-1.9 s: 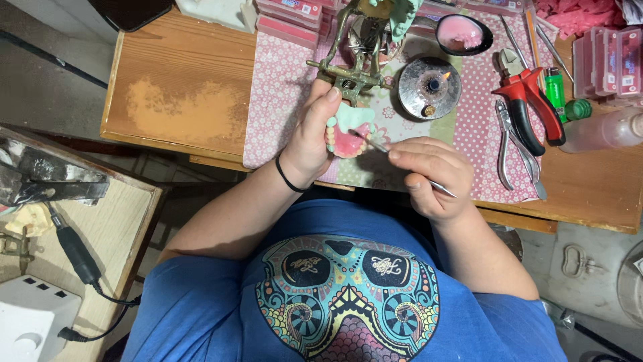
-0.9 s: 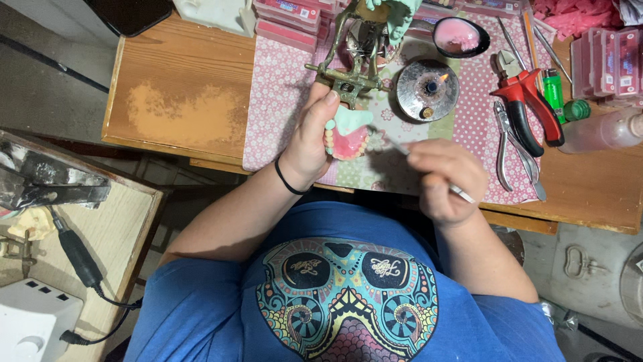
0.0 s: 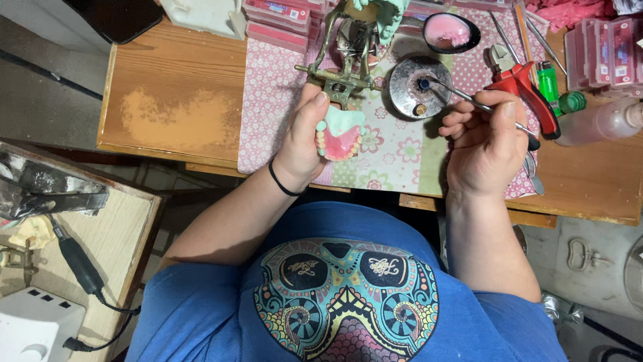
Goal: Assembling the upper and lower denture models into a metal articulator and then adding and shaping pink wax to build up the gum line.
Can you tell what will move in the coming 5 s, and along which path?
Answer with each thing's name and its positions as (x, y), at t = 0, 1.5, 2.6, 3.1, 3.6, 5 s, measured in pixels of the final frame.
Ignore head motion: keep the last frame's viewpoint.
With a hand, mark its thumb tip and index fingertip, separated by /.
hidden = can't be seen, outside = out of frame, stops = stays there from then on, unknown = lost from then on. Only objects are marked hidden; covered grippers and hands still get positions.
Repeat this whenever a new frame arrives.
metal wax spatula: (482, 108) (428, 143) (420, 153) (402, 167) (404, 169) (489, 95)
left hand: (325, 98)/(341, 80) (325, 96)/(330, 100) (324, 94)/(327, 104) (325, 90)/(326, 104) (325, 91)/(328, 103) (323, 97)/(333, 91)
right hand: (509, 104)/(482, 100) (456, 140)/(432, 140) (437, 164)/(419, 153) (420, 180)/(394, 163) (415, 183)/(396, 169) (520, 90)/(492, 89)

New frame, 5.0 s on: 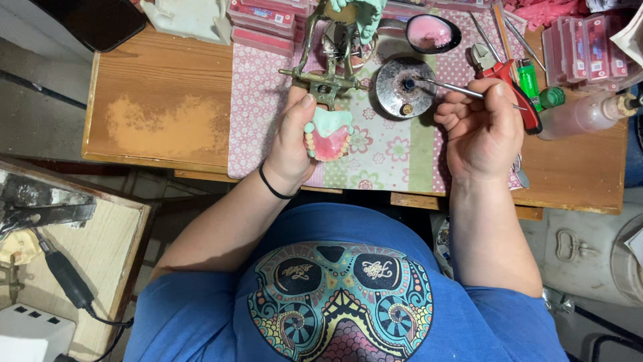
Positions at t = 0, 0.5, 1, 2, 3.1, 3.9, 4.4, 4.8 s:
metal wax spatula: (472, 94) (416, 144) (398, 168) (490, 67) (401, 155) (379, 165) (377, 174) (455, 111)
right hand: (501, 89)/(475, 88) (443, 140)/(420, 141) (413, 177)/(397, 166) (516, 61)/(491, 59) (425, 153)/(402, 154) (395, 181)/(377, 163) (387, 196)/(370, 171) (477, 108)/(453, 106)

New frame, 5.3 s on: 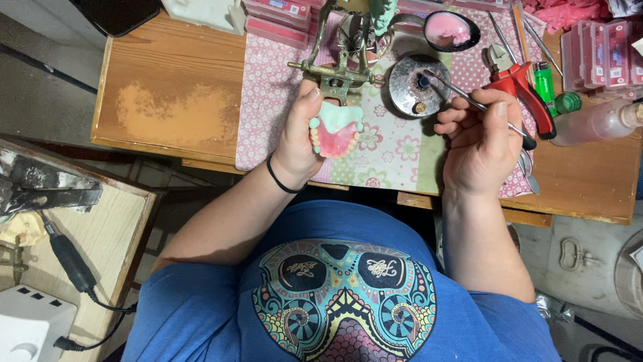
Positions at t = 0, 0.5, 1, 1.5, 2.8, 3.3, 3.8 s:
metal wax spatula: (478, 106) (478, 106) (479, 106) (478, 107) (387, 172) (379, 176) (378, 176)
right hand: (505, 104)/(480, 97) (504, 106)/(482, 98) (505, 106)/(483, 99) (503, 107)/(482, 100) (401, 190)/(378, 168) (388, 199)/(367, 169) (381, 200)/(364, 171)

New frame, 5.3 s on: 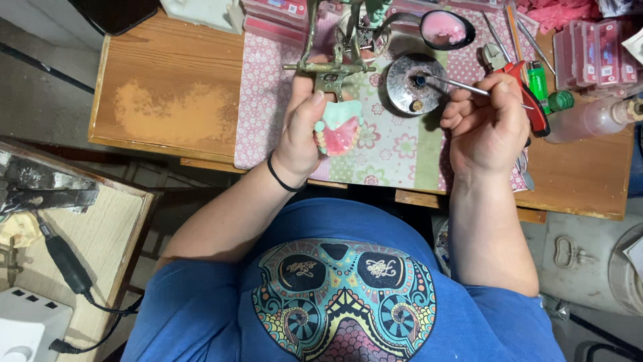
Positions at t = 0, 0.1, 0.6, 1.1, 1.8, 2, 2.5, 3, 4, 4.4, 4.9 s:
metal articulator with denture models: (336, 71) (334, 69) (331, 65) (329, 72) (322, 74) (325, 74) (324, 75) (324, 75) (324, 72) (326, 72) (325, 63)
metal wax spatula: (477, 90) (476, 92) (474, 95) (473, 94) (475, 97) (428, 123) (383, 138) (373, 152) (380, 153) (469, 107) (497, 78)
left hand: (319, 97)/(326, 62) (318, 95)/(325, 60) (326, 84)/(347, 91) (318, 64)/(334, 77) (308, 64)/(318, 66) (313, 67)/(323, 58) (312, 68)/(320, 67) (312, 68)/(314, 69) (311, 64)/(319, 64) (309, 61)/(318, 62) (304, 49)/(345, 94)
right hand: (497, 88)/(484, 87) (497, 87)/(483, 89) (499, 90)/(483, 91) (498, 91)/(483, 94) (499, 93)/(484, 96) (449, 118)/(436, 119) (385, 138)/(381, 140) (372, 154)/(368, 156) (379, 156)/(376, 155) (485, 97)/(467, 101) (529, 73)/(506, 76)

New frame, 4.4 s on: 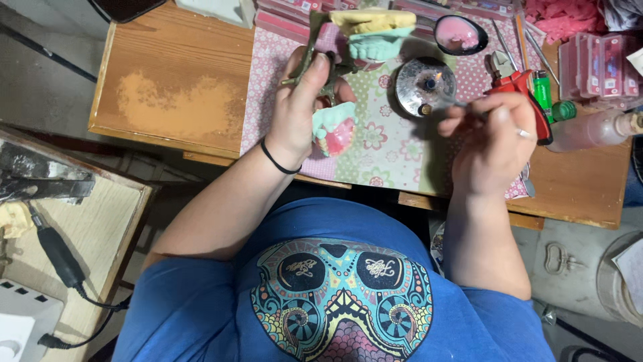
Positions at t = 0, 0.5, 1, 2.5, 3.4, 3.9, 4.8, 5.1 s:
metal articulator with denture models: (340, 72) (342, 64) (356, 53) (361, 54) (362, 55) (361, 53) (356, 56) (356, 55)
metal wax spatula: (480, 115) (507, 87) (508, 75) (417, 141) (411, 146) (422, 143) (524, 91) (512, 105)
left hand: (324, 61)/(332, 62) (322, 48)/(358, 96) (344, 36)/(375, 81) (349, 51)/(350, 57) (352, 53)/(352, 56) (349, 51)/(351, 56) (341, 42)/(353, 47) (338, 40)/(362, 75)
right hand: (497, 106)/(478, 108) (540, 84)/(516, 85) (542, 73)/(516, 71) (427, 139)/(412, 136) (422, 145)/(407, 142) (432, 147)/(418, 141) (541, 95)/(529, 89) (496, 137)/(511, 97)

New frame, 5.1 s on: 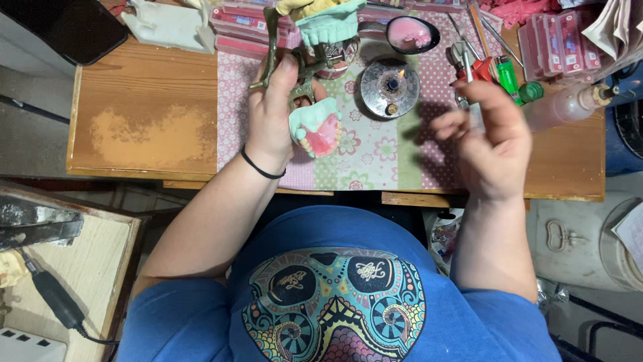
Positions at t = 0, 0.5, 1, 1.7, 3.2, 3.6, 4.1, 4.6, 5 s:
metal articulator with denture models: (309, 72) (309, 73) (307, 75) (308, 76) (316, 149) (309, 155) (317, 150) (337, 162) (340, 160)
metal wax spatula: (472, 99) (441, 122) (442, 123) (441, 127) (424, 144) (424, 144) (439, 127) (465, 105) (443, 103)
left hand: (289, 61)/(320, 90) (291, 64)/(313, 74) (290, 62)/(323, 93) (291, 62)/(320, 86) (269, 160)/(266, 110) (295, 129)/(257, 68) (319, 110)/(320, 71) (347, 135)/(358, 108) (347, 135)/(365, 108)
right hand: (461, 131)/(468, 91) (449, 126)/(442, 121) (446, 128)/(438, 120) (446, 130)/(438, 122) (367, 185)/(379, 111) (335, 187)/(344, 128) (442, 131)/(450, 127) (463, 110)/(457, 85) (434, 103)/(431, 77)

